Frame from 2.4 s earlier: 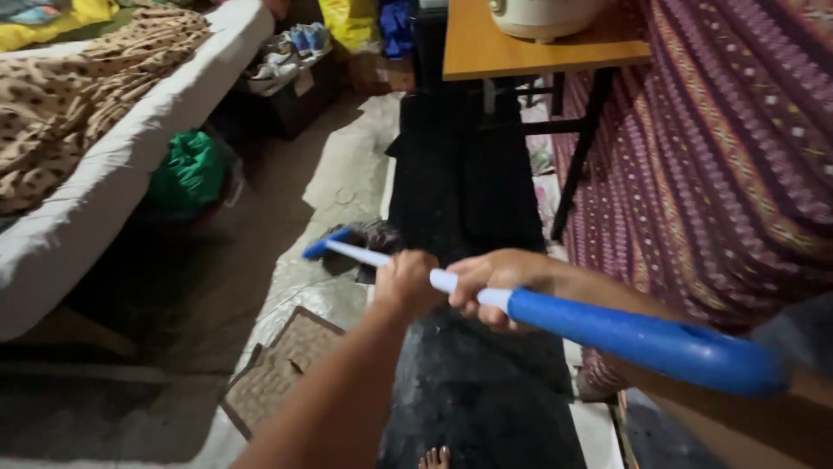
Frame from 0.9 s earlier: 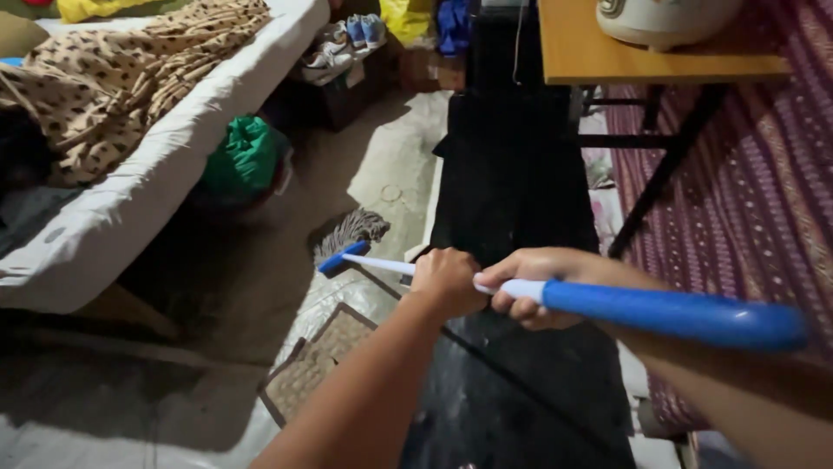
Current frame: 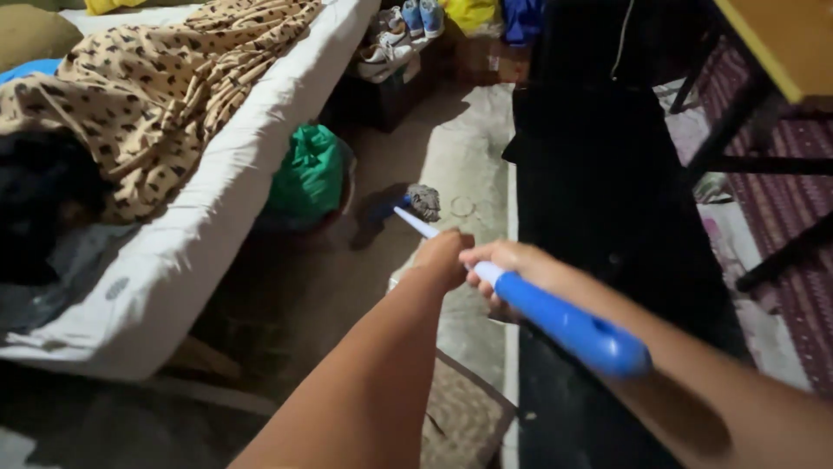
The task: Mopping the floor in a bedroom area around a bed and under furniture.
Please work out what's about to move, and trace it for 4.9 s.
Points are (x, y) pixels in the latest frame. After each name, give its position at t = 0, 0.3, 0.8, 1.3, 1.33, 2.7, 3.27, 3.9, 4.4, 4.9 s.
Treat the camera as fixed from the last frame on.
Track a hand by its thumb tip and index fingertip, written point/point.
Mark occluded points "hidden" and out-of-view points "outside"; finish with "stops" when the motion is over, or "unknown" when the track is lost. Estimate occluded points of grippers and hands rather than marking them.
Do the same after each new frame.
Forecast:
string mop with blue and white handle: (489, 272) (464, 225) (491, 291) (466, 247) (463, 240) (517, 266) (561, 365) (521, 240) (588, 263) (751, 371)
left hand: (473, 268)/(472, 260) (452, 232)/(458, 212) (478, 286)/(479, 274) (455, 243)/(458, 234) (451, 237)/(456, 228) (494, 263)/(498, 246) (528, 335)/(525, 322) (507, 241)/(512, 226) (564, 260)/(556, 252) (676, 375)/(645, 359)
right hand: (465, 258)/(477, 275) (446, 208)/(449, 222) (467, 270)/(471, 287) (438, 227)/(444, 247) (436, 218)/(441, 238) (486, 243)/(491, 264) (530, 325)/(532, 346) (496, 221)/(502, 241) (559, 242)/(567, 255) (688, 361)/(728, 384)

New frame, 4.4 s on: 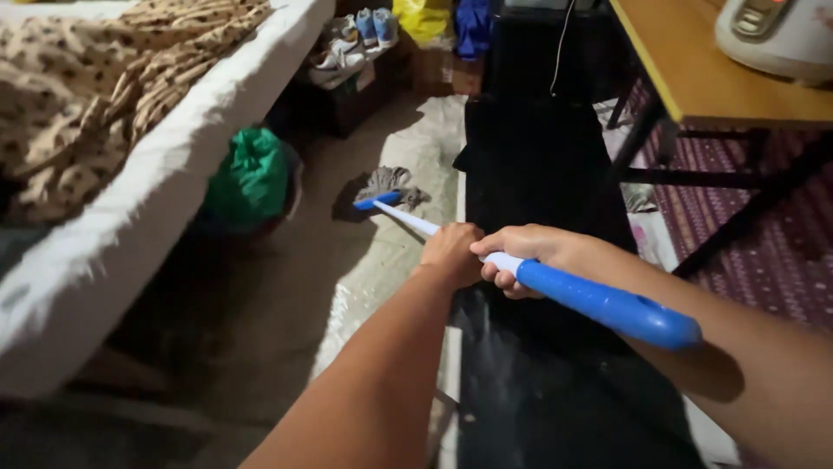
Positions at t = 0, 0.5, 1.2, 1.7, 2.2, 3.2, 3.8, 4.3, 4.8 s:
string mop with blue and white handle: (506, 263) (647, 361) (384, 345) (325, 341) (490, 384) (275, 302) (479, 372) (588, 447) (382, 412)
left hand: (485, 261)/(478, 253) (584, 370)/(557, 356) (350, 351)/(339, 351) (303, 338)/(293, 339) (436, 395)/(423, 394) (253, 302)/(249, 293) (434, 365)/(421, 346) (528, 449)/(511, 429) (336, 421)/(333, 398)
right hand: (475, 244)/(484, 257) (591, 357)/(625, 376) (332, 356)/(358, 364) (273, 352)/(287, 361) (447, 409)/(483, 420) (234, 301)/(249, 314) (433, 372)/(433, 381) outside/(533, 463) (330, 434)/(332, 427)

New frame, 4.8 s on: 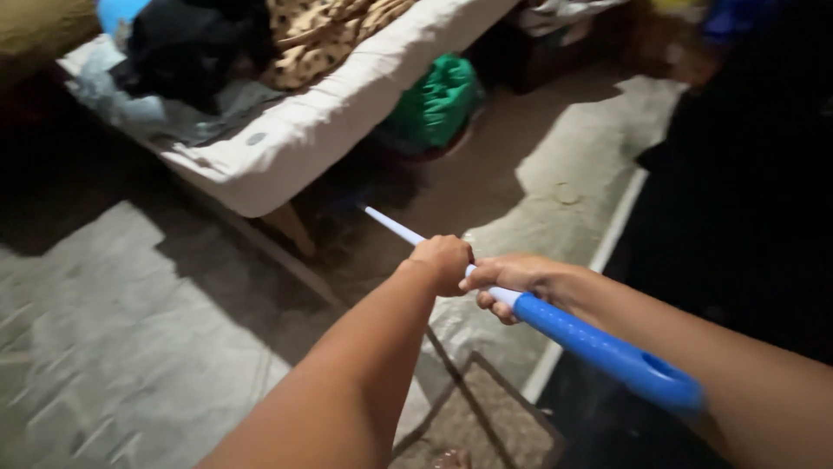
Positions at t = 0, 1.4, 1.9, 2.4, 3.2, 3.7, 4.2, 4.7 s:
string mop with blue and white handle: (506, 297) outside (608, 397) outside outside outside outside (589, 412)
left hand: (465, 287)/(467, 271) outside/(654, 452) (568, 378)/(566, 362) (670, 468)/(667, 445) (622, 443)/(623, 419) outside outside (567, 395)/(565, 368)
right hand: (465, 284)/(466, 283) outside (584, 381)/(589, 403) outside outside outside outside (574, 411)/(572, 422)

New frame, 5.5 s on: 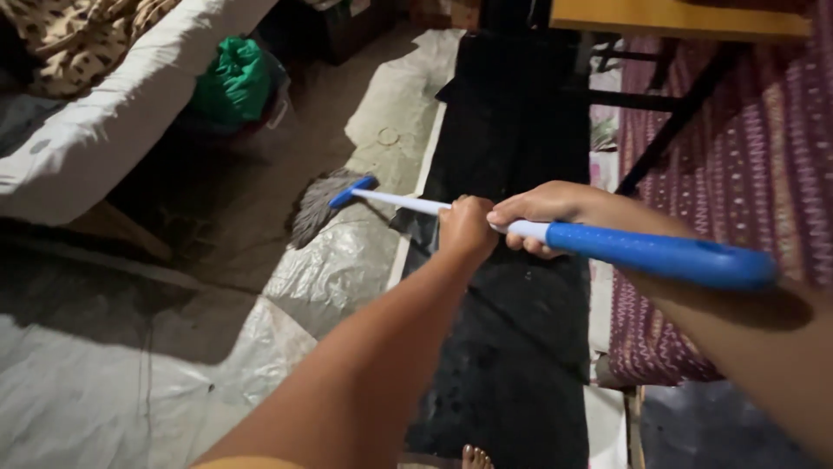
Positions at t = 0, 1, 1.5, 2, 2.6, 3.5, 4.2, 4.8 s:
string mop with blue and white handle: (531, 231) (358, 174) (401, 161) (387, 113) (378, 110) (392, 116) (477, 192) (389, 203)
left hand: (494, 213)/(493, 215) (361, 181)/(364, 165) (398, 166)/(397, 153) (391, 123)/(393, 113) (383, 119)/(384, 104) (384, 120)/(387, 109) (453, 200)/(444, 198) (378, 212)/(370, 202)
right hand: (494, 215)/(504, 230) (332, 154)/(334, 165) (377, 145)/(383, 161) (367, 91)/(372, 107) (363, 92)/(366, 102) (369, 93)/(374, 107) (438, 180)/(453, 193) (353, 191)/(366, 206)

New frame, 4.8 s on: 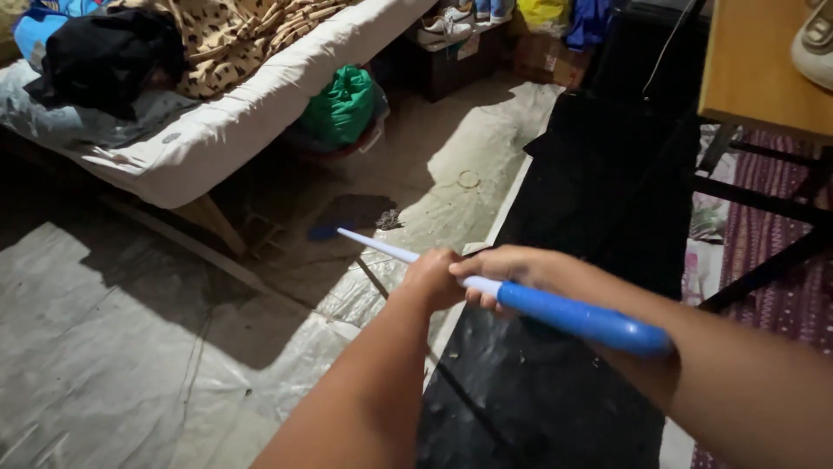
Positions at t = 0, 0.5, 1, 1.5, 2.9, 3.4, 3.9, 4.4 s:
string mop with blue and white handle: (487, 287) (601, 380) (673, 450) (562, 407) outside outside outside (194, 454)
left hand: (472, 291)/(466, 277) (575, 377)/(562, 358) (642, 447)/(618, 423) (538, 419)/(522, 397) outside outside outside (168, 455)/(174, 446)
right hand: (455, 267)/(464, 286) (564, 360)/(579, 381) (611, 419)/(630, 446) (525, 387)/(536, 414) outside outside outside outside

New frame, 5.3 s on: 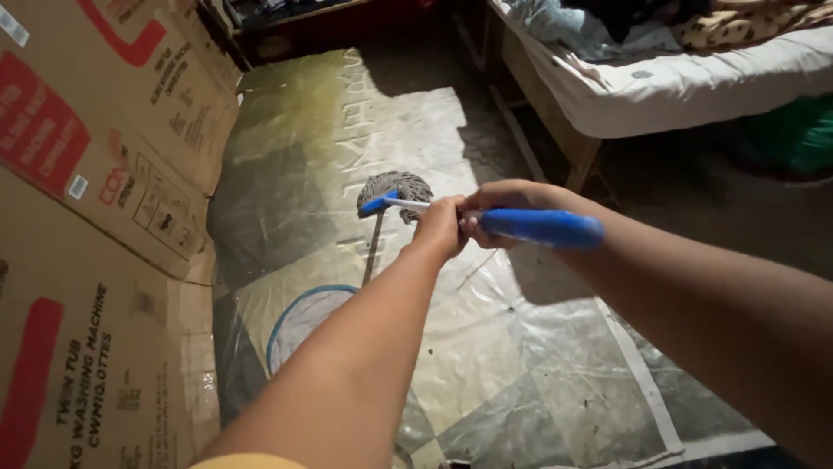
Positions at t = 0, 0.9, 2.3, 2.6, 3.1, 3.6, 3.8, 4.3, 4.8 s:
string mop with blue and white handle: (474, 220) (442, 153) (452, 115) (433, 100) (442, 94) (473, 115) (479, 130) (435, 201) (432, 259)
left hand: (460, 197)/(460, 203) (434, 142)/(440, 146) (449, 123)/(445, 113) (434, 111)/(433, 101) (442, 108)/(444, 94) (472, 120)/(473, 110) (474, 137)/(469, 132) (432, 207)/(430, 201) (433, 259)/(424, 252)
right hand: (472, 201)/(467, 212) (428, 130)/(427, 146) (445, 97)/(437, 104) (421, 83)/(423, 93) (431, 80)/(435, 89) (470, 103)/(469, 111) (471, 119)/(480, 125) (423, 204)/(432, 214) (414, 270)/(438, 280)

